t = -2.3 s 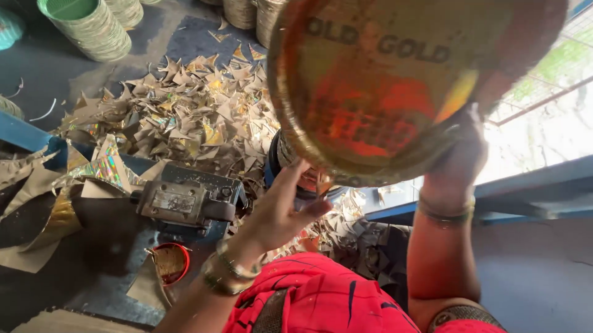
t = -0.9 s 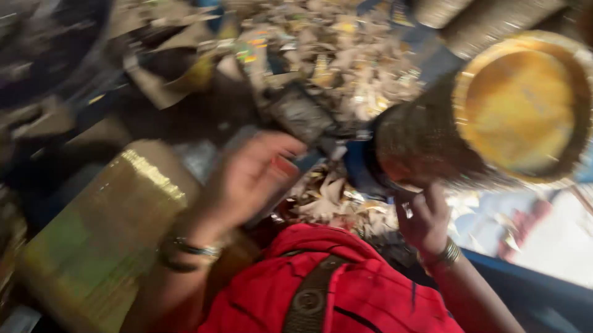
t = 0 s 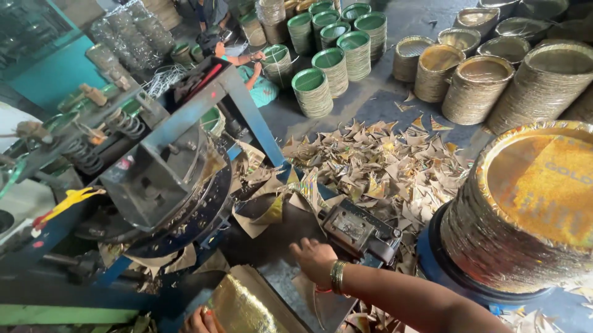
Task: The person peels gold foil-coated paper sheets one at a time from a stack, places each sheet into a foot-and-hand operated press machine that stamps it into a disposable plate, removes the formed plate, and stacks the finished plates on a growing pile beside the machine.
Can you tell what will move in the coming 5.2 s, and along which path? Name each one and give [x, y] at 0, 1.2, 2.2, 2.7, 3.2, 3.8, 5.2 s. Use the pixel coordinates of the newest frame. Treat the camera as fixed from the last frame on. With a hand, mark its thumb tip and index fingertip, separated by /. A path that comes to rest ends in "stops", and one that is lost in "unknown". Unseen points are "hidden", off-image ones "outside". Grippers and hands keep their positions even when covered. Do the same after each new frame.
gold foil sheet / plate: [243, 305] outside outside outside outside outside outside
black press control lever: hidden [362, 261] [362, 261] [362, 261] [362, 261] [362, 261] [351, 221]
left hand: [209, 306]/[202, 304] [192, 331]/[179, 312] outside outside outside outside/[181, 331] [195, 332]/[189, 322]
right hand: [306, 272]/[294, 246] [243, 306]/[233, 284] [231, 309]/[221, 308] [231, 313]/[221, 311] [231, 300]/[221, 290] [335, 250]/[325, 243] [330, 202]/[334, 205]

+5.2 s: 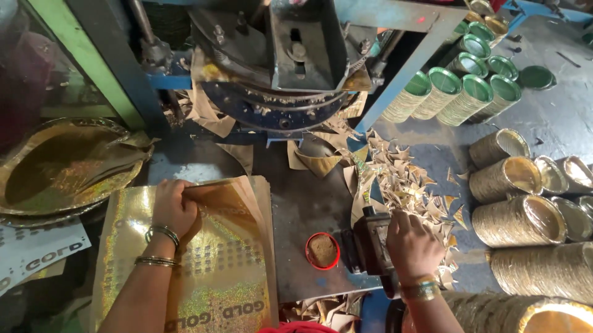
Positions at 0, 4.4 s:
gold foil sheet / plate: [190, 264] [202, 321]
black press control lever: [400, 242] [408, 306]
right hand: [400, 213]/[399, 218] [295, 303]/[291, 291]

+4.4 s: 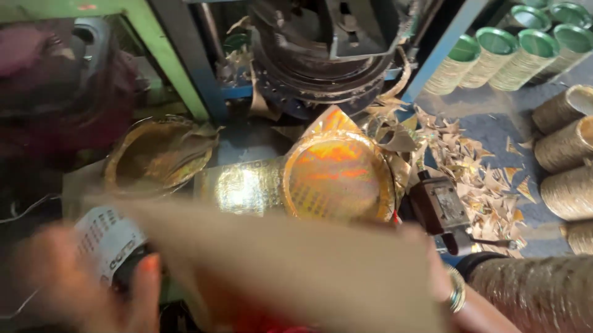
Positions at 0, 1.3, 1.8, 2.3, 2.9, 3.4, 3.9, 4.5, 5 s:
gold foil paper plate: [337, 180] [337, 180] [337, 180] [337, 180] [358, 192] [424, 160] [532, 198] outside outside
gold foil sheet / plate: [287, 264] [340, 60] [348, 53] [342, 43] [342, 43] hidden hidden hidden hidden
black press control lever: [498, 243] [488, 227] hidden hidden hidden hidden hidden hidden hidden
triangular foil paper offcut: hidden hidden hidden hidden hidden [392, 255] [383, 279] [482, 295] hidden
right hand: [377, 244]/[371, 235] [480, 220]/[474, 210] unknown

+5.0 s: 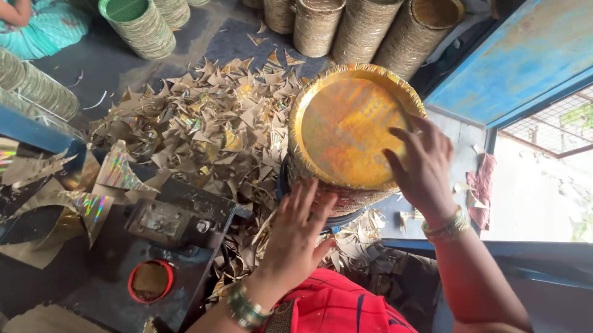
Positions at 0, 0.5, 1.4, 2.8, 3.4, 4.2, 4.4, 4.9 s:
gold foil paper plate: [357, 128] [373, 121] [340, 164] stops
black press control lever: hidden hidden [156, 298] [156, 298] [156, 298] [156, 298] [194, 254] [220, 240]
left hand: [335, 238]/[330, 192] [246, 249]/[252, 229] outside outside outside outside outside outside
right hand: [392, 149]/[403, 123] [370, 127]/[372, 92] [108, 330]/[112, 314] outside outside [121, 290]/[105, 287] [174, 238]/[165, 230] [225, 240]/[218, 236]

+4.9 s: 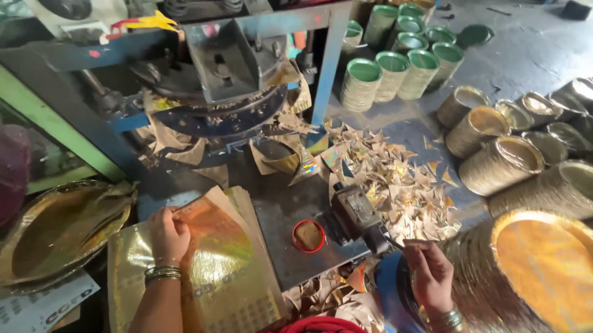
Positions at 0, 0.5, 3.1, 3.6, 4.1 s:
gold foil paper sheet: [199, 268] [194, 277] hidden hidden [218, 251]
black press control lever: [400, 245] [378, 212] hidden [395, 242] [395, 242]
right hand: [414, 248]/[408, 241] [370, 190]/[368, 185] [199, 175]/[192, 159] unknown

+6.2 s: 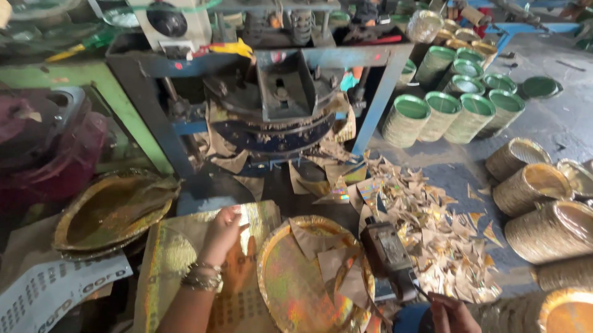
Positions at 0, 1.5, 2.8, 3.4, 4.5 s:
gold foil sheet / plate: [315, 277] outside hidden outside outside
gold foil paper sheet: [204, 273] [204, 273] [204, 273] [154, 297] [133, 305]
black press control lever: [423, 291] hidden [448, 295] stops
left hand: [241, 212]/[239, 209] [444, 331]/[437, 332] [217, 215]/[207, 198] [204, 224]/[205, 211] [199, 227]/[202, 221]
right hand: [437, 304]/[435, 298] outside [349, 299]/[347, 287] [269, 253]/[279, 240] [255, 239]/[247, 232]

